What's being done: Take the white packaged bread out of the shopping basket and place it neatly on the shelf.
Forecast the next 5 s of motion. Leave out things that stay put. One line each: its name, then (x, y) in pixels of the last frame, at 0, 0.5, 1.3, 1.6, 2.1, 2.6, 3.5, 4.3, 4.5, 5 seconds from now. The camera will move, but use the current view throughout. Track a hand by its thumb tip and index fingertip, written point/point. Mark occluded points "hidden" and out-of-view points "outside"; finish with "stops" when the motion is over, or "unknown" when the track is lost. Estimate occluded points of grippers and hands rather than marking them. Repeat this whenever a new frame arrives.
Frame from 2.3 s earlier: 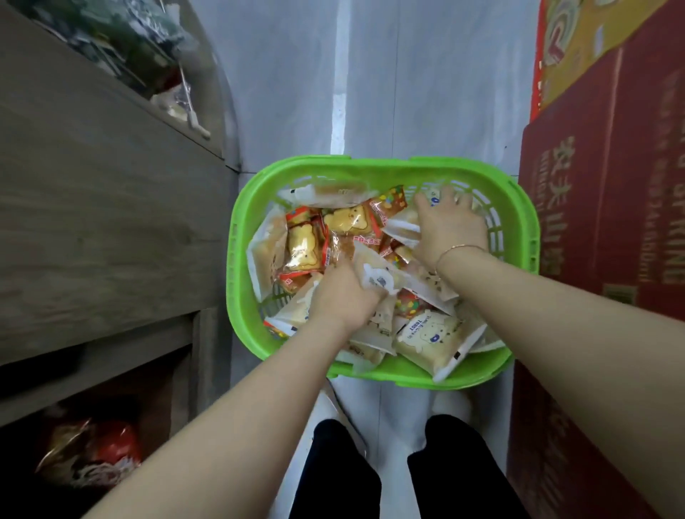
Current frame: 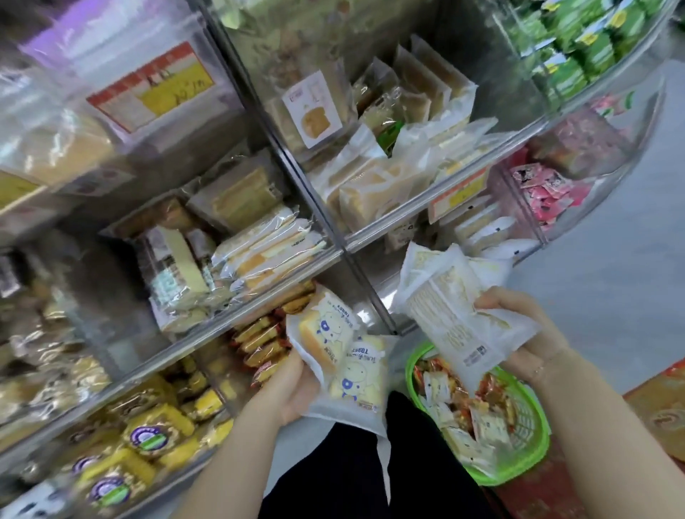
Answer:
white toast packet 1: (323, 330) (301, 303) stops
white toast packet 2: (359, 380) (318, 356) hidden hidden (327, 357) stops
white toast packet 3: (460, 319) (356, 333) (337, 352) (364, 351) (400, 295) (439, 249) (406, 235) (404, 230) stops
white toast packet 4: (430, 268) (334, 312) (309, 318) (324, 314) (361, 293) (396, 284) (411, 270) (420, 250) (417, 246) (417, 242)
left hand: (307, 340)/(327, 346) (299, 326)/(303, 330) (325, 323)/(343, 320) (356, 338)/(354, 321) (410, 314)/(387, 298) (408, 291)/(382, 275) (401, 276)/(396, 250) (406, 260)/(388, 219) (407, 250)/(397, 225) (350, 314)/(353, 312)
right hand: (476, 297)/(447, 287) (354, 340)/(354, 315) (362, 386)/(326, 351) (368, 340)/(375, 307) (413, 303)/(418, 328) (449, 260)/(452, 253) (424, 250)/(427, 242) (423, 251)/(421, 259) (420, 250)/(415, 259) (412, 274)/(408, 271)

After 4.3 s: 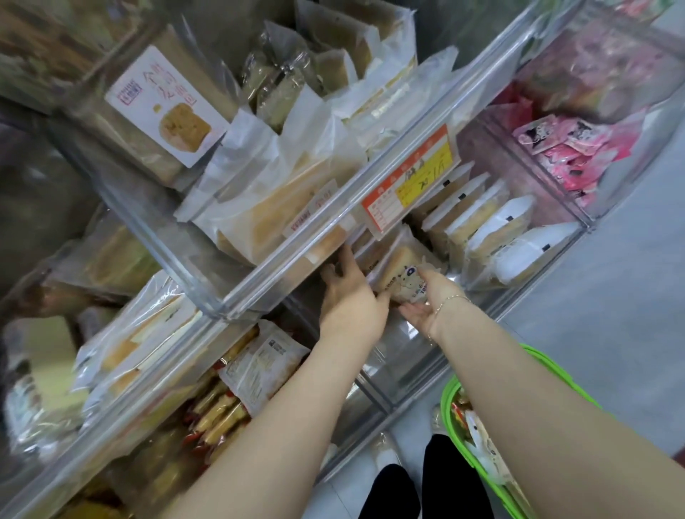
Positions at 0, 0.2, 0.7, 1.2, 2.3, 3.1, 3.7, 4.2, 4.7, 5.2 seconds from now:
white toast packet 1: (263, 365) (263, 365) (263, 365) (263, 365) (263, 365) (263, 365) (263, 365) (275, 363) (289, 416) (397, 333)
white toast packet 2: (291, 458) (291, 458) (291, 458) (282, 481) (404, 299) (424, 273) (423, 266) (420, 273) stops
white toast packet 4: (405, 270) (401, 265) (396, 259) stops
left hand: (386, 288)/(349, 238) (386, 274)/(365, 243) (298, 398)/(299, 397) (246, 477)/(271, 454) (417, 314)/(402, 294) (403, 296)/(388, 295) (397, 300)/(377, 277) (275, 404)/(256, 396) (243, 438)/(274, 408) (386, 380)/(371, 343)
right hand: (412, 269)/(414, 278) (409, 268)/(407, 279) (384, 317)/(374, 315) (291, 465)/(284, 456) (473, 283)/(442, 267) (416, 306)/(424, 310) (412, 293)/(448, 264) (308, 406)/(297, 370) (281, 396)/(283, 381) (408, 370)/(396, 310)

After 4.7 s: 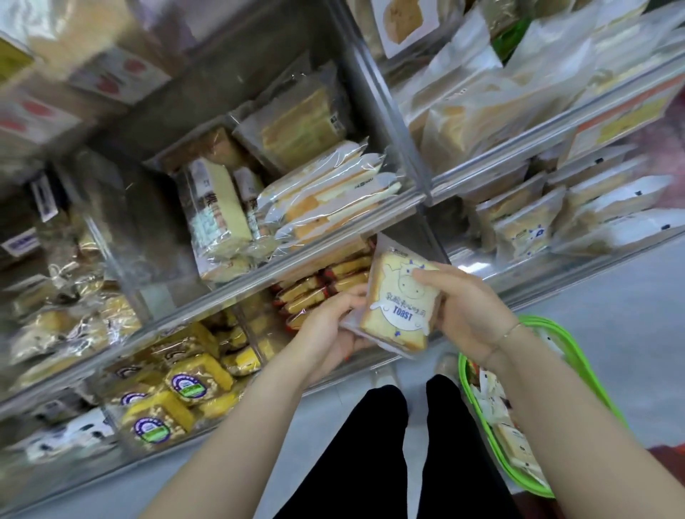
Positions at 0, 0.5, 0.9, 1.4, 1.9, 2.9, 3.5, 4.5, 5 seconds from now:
white toast packet 1: (399, 297) (544, 249) (539, 257) (518, 250) (544, 242) stops
white toast packet 5: hidden hidden hidden hidden (549, 430) (530, 403) outside (383, 304) (382, 342)
white toast packet 6: hidden hidden hidden hidden (593, 447) (617, 459) outside (495, 327) (556, 324)
white toast packet 7: hidden hidden hidden hidden hidden (594, 456) outside (435, 293) (446, 300)
left hand: (365, 301)/(388, 289) (514, 283)/(506, 255) (497, 273)/(499, 267) (508, 233)/(520, 237) (554, 411)/(562, 405) (532, 398)/(517, 397) outside/(647, 418) (389, 320)/(403, 315) (432, 311)/(448, 294)
right hand: (409, 277)/(402, 270) (577, 266)/(562, 227) (573, 237)/(558, 242) (554, 247)/(539, 215) (631, 464)/(625, 458) (605, 457)/(610, 454) outside (464, 321)/(471, 300) (535, 306)/(536, 293)

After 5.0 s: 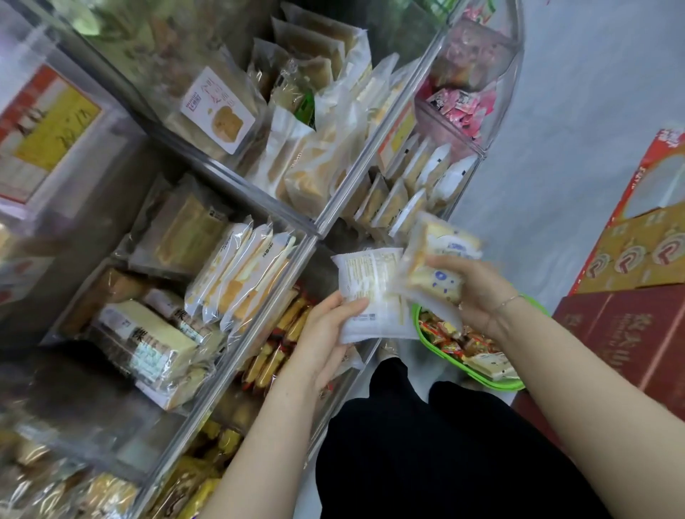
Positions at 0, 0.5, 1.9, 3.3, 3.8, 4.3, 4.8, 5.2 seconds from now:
white toast packet 1: (408, 215) (408, 215) (432, 212) (433, 202) stops
white toast packet 6: (441, 268) (470, 273) (464, 289) (440, 271) (417, 233) stops
white toast packet 7: (372, 294) (405, 282) (480, 271) (433, 241) (377, 234) (354, 227) (347, 229) (363, 227)
left hand: (369, 307)/(372, 289) (369, 298)/(396, 264) (430, 214)/(413, 206) (440, 254)/(420, 245) (389, 245)/(375, 218) (356, 238)/(339, 222) (352, 242)/(323, 214) (360, 243)/(340, 203)
right hand: (423, 264)/(420, 255) (473, 249)/(440, 243) (476, 256)/(471, 252) (453, 208)/(437, 224) (423, 229)/(404, 225) (420, 224)/(406, 223) (355, 225)/(329, 210) (372, 225)/(345, 200)

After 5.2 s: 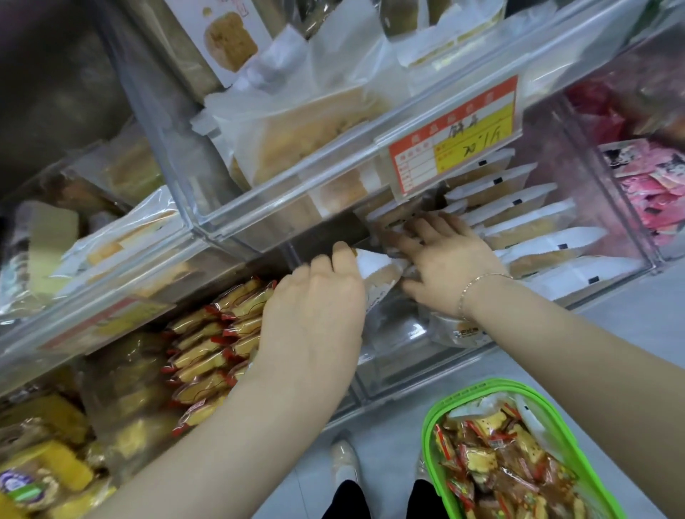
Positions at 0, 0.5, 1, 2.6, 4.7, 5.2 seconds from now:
white toast packet 5: (254, 406) (254, 406) (254, 406) (254, 406) (254, 406) (263, 391)
white toast packet 6: (462, 330) (462, 330) (462, 330) (460, 320) (481, 320) (481, 320)
white toast packet 7: (377, 273) (372, 231) (368, 260) (351, 257) hidden hidden
left hand: (344, 292)/(343, 221) (354, 235)/(349, 204) (345, 215)/(340, 215) (440, 317)/(444, 309) unknown
right hand: (400, 278)/(383, 225) (404, 263)/(382, 231) (389, 241)/(390, 223) (483, 293)/(460, 291) unknown

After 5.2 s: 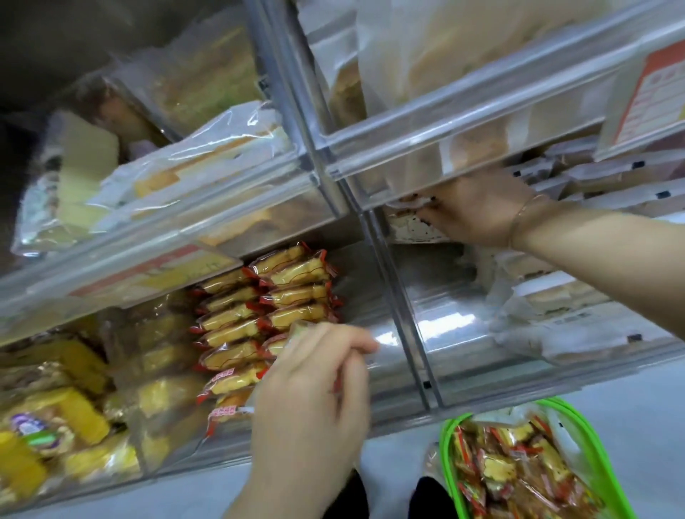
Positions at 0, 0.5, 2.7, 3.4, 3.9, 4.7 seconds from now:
white toast packet 5: (301, 368) (311, 359) (457, 231) (445, 236) (441, 237) (428, 255)
white toast packet 7: hidden (417, 231) (421, 210) hidden hidden hidden

